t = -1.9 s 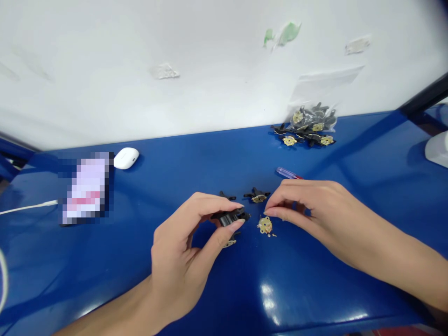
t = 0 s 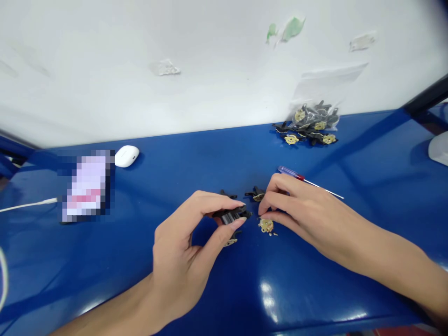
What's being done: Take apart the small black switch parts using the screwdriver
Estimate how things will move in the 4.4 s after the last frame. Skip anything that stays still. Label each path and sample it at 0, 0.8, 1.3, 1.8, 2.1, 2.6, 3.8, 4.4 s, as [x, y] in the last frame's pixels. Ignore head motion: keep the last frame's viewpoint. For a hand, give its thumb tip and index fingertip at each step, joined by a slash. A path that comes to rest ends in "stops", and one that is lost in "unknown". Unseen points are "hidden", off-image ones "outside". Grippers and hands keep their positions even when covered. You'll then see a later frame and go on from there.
black switch housing: [232, 216] [232, 215] [237, 219] [237, 222] [234, 218] [235, 220] [236, 221] [239, 225]
small black switch cover: hidden hidden hidden [258, 225] [269, 197] [282, 219] [279, 221] [276, 220]
left hand: [235, 219]/[244, 210] [233, 221]/[243, 210] [242, 227]/[247, 215] [248, 232]/[252, 216] [242, 226]/[249, 214] [239, 227]/[248, 215] [240, 228]/[252, 216] [246, 232]/[256, 220]
right hand: [268, 214]/[263, 221] [273, 224]/[269, 228] [261, 236]/[252, 212] [265, 239]/[263, 229] [274, 211]/[266, 201] [283, 222]/[275, 221] [282, 228]/[278, 223] [278, 226]/[273, 224]

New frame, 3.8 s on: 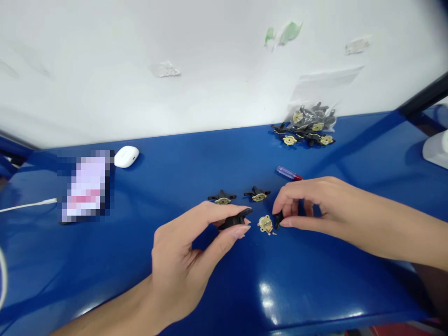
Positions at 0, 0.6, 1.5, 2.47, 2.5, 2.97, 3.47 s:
black switch housing: [235, 219] [238, 223] [250, 239] [279, 266] [279, 265] [271, 255] [269, 205]
left hand: [240, 227]/[251, 214] [246, 230]/[255, 218] [272, 254]/[254, 235] [261, 271]/[275, 266] [261, 268]/[275, 265] [255, 261]/[266, 262] [253, 249]/[259, 240]
right hand: [280, 227]/[277, 222] [277, 225]/[272, 223] [267, 236]/[266, 232] [287, 274]/[286, 261] [287, 274]/[287, 262] [275, 263]/[286, 259] [275, 216]/[265, 206]

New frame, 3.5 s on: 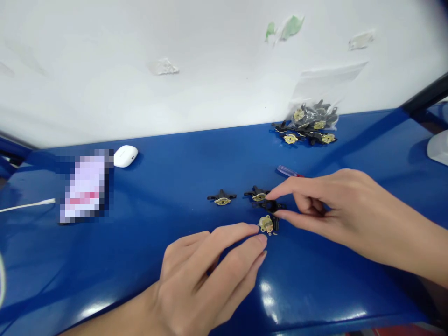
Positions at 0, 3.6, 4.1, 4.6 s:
black switch housing: [270, 205] [268, 215] stops

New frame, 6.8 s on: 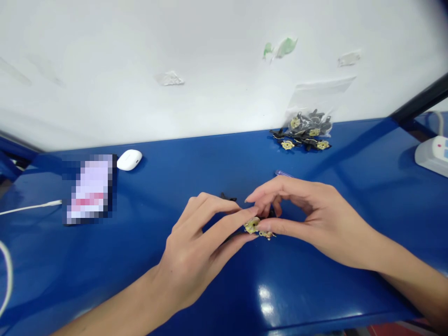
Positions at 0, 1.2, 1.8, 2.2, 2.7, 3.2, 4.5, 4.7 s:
purple-handled screwdriver: [281, 174] [281, 174] [281, 174] [287, 174] [304, 168] [281, 201] [277, 214] [275, 219]
black switch with brass plate: [252, 224] [258, 195] stops
left hand: [247, 230]/[256, 215] [241, 221]/[246, 211] [235, 248]/[235, 226] [225, 239]/[233, 227] [227, 237]/[241, 227] [229, 243]/[239, 227] [232, 246]/[237, 232] [234, 247]/[238, 233]
right hand: [254, 227]/[248, 206] [264, 195]/[254, 193] [275, 186]/[265, 179] [289, 177]/[297, 173] [292, 161]/[295, 163] [268, 211]/[285, 202] [269, 218]/[261, 218] [269, 216]/[266, 224]

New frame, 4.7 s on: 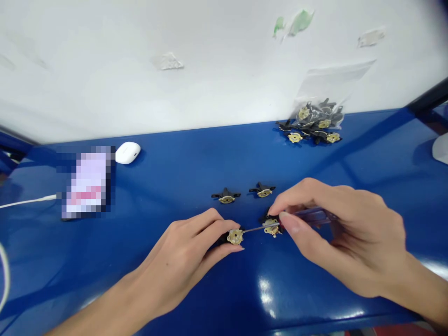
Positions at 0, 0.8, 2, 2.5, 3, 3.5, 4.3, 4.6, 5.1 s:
right hand: [278, 215]/[275, 223] [286, 217]/[279, 211] [281, 211]/[274, 212] [286, 214]/[279, 208] [284, 217]/[271, 211] [284, 216]/[274, 198] [284, 215]/[275, 205] [286, 219]/[277, 204] [289, 230]/[281, 215]

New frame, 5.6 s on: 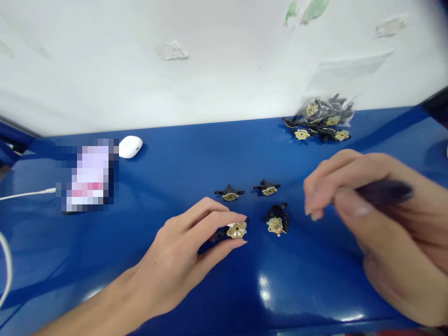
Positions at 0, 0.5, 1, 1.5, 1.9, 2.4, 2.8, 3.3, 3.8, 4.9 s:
purple-handled screwdriver: [374, 194] [286, 253] [306, 217] [300, 220] [267, 236] [261, 244] [259, 243] [261, 241] [259, 241] [357, 193]
black switch with brass plate: [235, 231] [238, 241] [233, 228] [228, 222] [228, 221] [230, 223] [231, 224] [232, 224] [232, 222] [218, 220]
left hand: [237, 238]/[246, 224] [245, 252]/[252, 234] [236, 238]/[244, 223] [230, 229]/[237, 217] [230, 226]/[238, 215] [229, 229]/[240, 218] [229, 228]/[241, 218] [230, 228]/[244, 218] [231, 230]/[242, 217] [222, 225]/[241, 202]
right hand: [328, 197]/[314, 209] [270, 224]/[260, 242] [281, 219]/[277, 218] [270, 217]/[262, 222] [270, 231]/[251, 236] [259, 229]/[255, 239] [262, 228]/[257, 239] [264, 229]/[253, 239] [260, 230]/[252, 239] [311, 187]/[297, 199]

